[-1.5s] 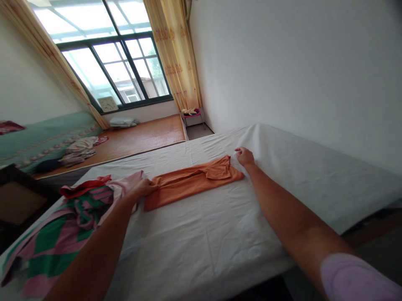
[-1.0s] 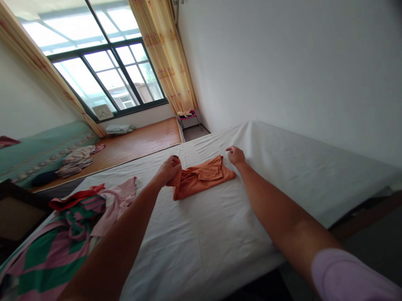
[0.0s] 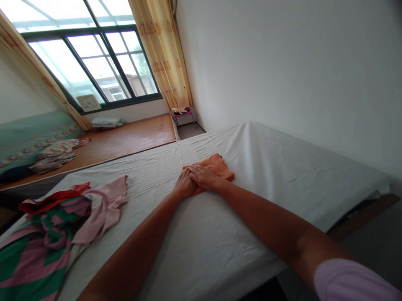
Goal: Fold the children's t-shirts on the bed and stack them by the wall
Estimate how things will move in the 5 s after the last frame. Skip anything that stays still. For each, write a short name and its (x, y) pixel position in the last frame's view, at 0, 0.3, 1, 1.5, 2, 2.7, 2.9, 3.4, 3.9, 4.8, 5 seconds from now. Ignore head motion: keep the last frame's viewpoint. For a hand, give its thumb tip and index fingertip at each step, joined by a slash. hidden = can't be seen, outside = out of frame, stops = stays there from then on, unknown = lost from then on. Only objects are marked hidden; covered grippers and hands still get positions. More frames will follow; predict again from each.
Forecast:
orange t-shirt: (210, 172) (204, 176) (207, 174) (206, 174) (226, 162) (249, 148) (249, 150) (253, 153) stops
pink t-shirt: (104, 207) (104, 207) (104, 207) (104, 207) (104, 207) (104, 207) (104, 207) (104, 207) (111, 208) (163, 188) (187, 178)
red t-shirt with lettering: (55, 199) (55, 199) (55, 199) (55, 199) (55, 199) (55, 199) (55, 199) (55, 199) (55, 199) (100, 193) (101, 197)
left hand: (199, 177)/(200, 168) (198, 178)/(196, 169) (198, 179)/(196, 169) (195, 176)/(195, 169) (191, 175)/(191, 168) (194, 180)/(195, 173) (195, 180)/(195, 173) (176, 200)/(184, 192) (127, 202)/(129, 199) (112, 202)/(114, 202) (90, 204)/(96, 197)
right hand: (194, 172)/(190, 167) (201, 169)/(202, 162) (215, 162)/(218, 152) (208, 164)/(206, 157) unknown

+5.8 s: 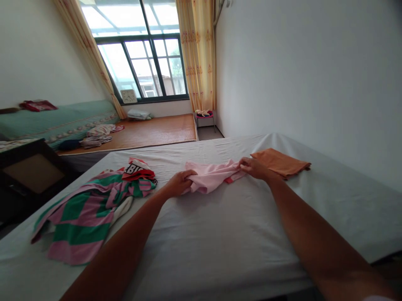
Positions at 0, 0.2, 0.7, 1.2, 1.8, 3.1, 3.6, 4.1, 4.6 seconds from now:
pink t-shirt: (212, 176) (201, 188) (201, 189) (200, 175) (198, 176) (203, 192) (204, 196) (203, 192) (199, 176)
left hand: (192, 182)/(197, 180) (187, 174)/(189, 175) (178, 182)/(180, 183) (179, 174)/(179, 170) (182, 185)/(183, 184) (164, 172)/(159, 162) (162, 170)/(163, 165) (155, 167)/(157, 160) (156, 160)/(155, 156)
right hand: (241, 168)/(238, 169) (241, 185)/(235, 179) (241, 175)/(242, 180) (245, 155)/(244, 150) (220, 191)/(217, 190) (213, 218)/(203, 211) (223, 186)/(220, 184) (213, 225)/(207, 212) (226, 178)/(225, 178)

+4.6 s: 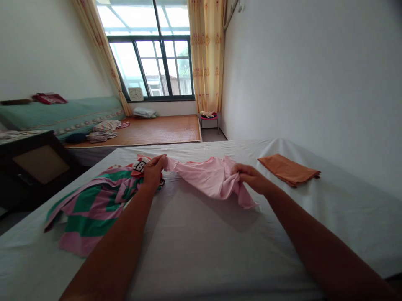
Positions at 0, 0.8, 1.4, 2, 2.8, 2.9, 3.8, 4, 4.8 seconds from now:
pink t-shirt: (209, 177) (201, 127) (212, 191) (213, 192) (216, 176) (216, 175) (216, 180) (213, 183) (216, 184)
left hand: (167, 159)/(166, 154) (143, 122)/(137, 112) (171, 233)/(181, 215) (170, 213)/(175, 213) (181, 175)/(183, 170) unknown
right hand: (237, 180)/(236, 180) (251, 109)/(250, 118) (258, 200)/(252, 195) (262, 217)/(262, 217) (254, 185)/(251, 176) (255, 193)/(248, 177) (253, 180)/(253, 170) (252, 182)/(250, 174) (239, 165)/(240, 165)

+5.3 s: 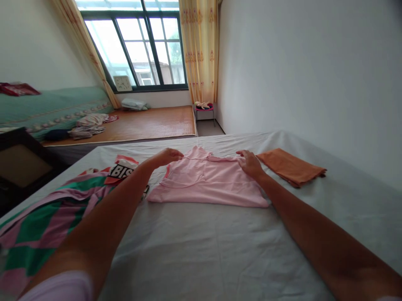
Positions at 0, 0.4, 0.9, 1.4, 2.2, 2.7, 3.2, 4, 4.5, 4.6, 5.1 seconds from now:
left hand: (181, 159)/(184, 156) (176, 165)/(181, 160) (190, 182)/(194, 174) unknown
right hand: (239, 160)/(236, 155) (230, 169)/(224, 165) (232, 170)/(229, 169) (240, 158)/(241, 155) (236, 159)/(240, 159) (247, 181)/(244, 179) (247, 171)/(247, 175) (246, 158)/(243, 156) (246, 166)/(241, 166) (246, 166)/(239, 165) (240, 179)/(239, 177)

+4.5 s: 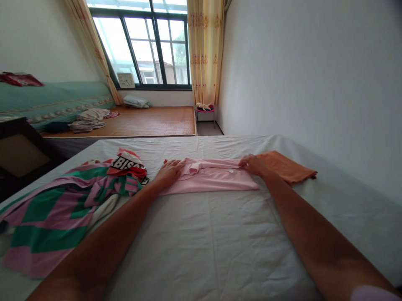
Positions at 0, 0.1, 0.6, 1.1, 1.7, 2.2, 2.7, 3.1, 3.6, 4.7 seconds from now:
left hand: (181, 171)/(186, 165) (176, 170)/(181, 164) (191, 173)/(193, 168) (192, 179)/(198, 173) (192, 176)/(197, 174) (181, 171)/(181, 165) (189, 174)/(190, 166) (189, 174)/(190, 166) (188, 173)/(187, 165) (170, 162)/(175, 163)
right hand: (243, 165)/(237, 166) (242, 165)/(235, 164) (236, 177)/(235, 176) (239, 165)/(238, 164) (237, 165)/(239, 159) (245, 159)/(245, 159) (218, 176)/(214, 170) (224, 169)/(224, 168) (222, 171)/(220, 163) (234, 166)/(238, 169)

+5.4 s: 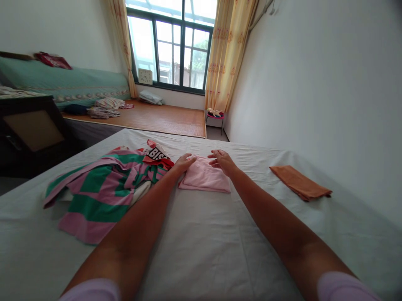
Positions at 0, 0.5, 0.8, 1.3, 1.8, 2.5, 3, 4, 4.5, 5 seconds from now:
pink t-shirt: (205, 175) (209, 175) (211, 174) (207, 174) (207, 174) (207, 174) (210, 174) (301, 162) (314, 184) (314, 184)
left hand: (196, 158)/(193, 155) (204, 167)/(209, 162) (213, 174)/(213, 167) (203, 168)/(201, 162) (201, 168)/(201, 162) (200, 168)/(201, 163) (201, 168)/(202, 163) (199, 166)/(200, 164) (201, 167)/(201, 162) (198, 190)/(200, 181)
right hand: (213, 151)/(211, 153) (211, 176)/(210, 168) (214, 175)/(211, 167) (218, 171)/(218, 165) (209, 179)/(206, 170) (207, 178)/(203, 173) (220, 167)/(223, 162) (308, 172)/(309, 172) (302, 174)/(305, 163) (228, 183)/(223, 176)

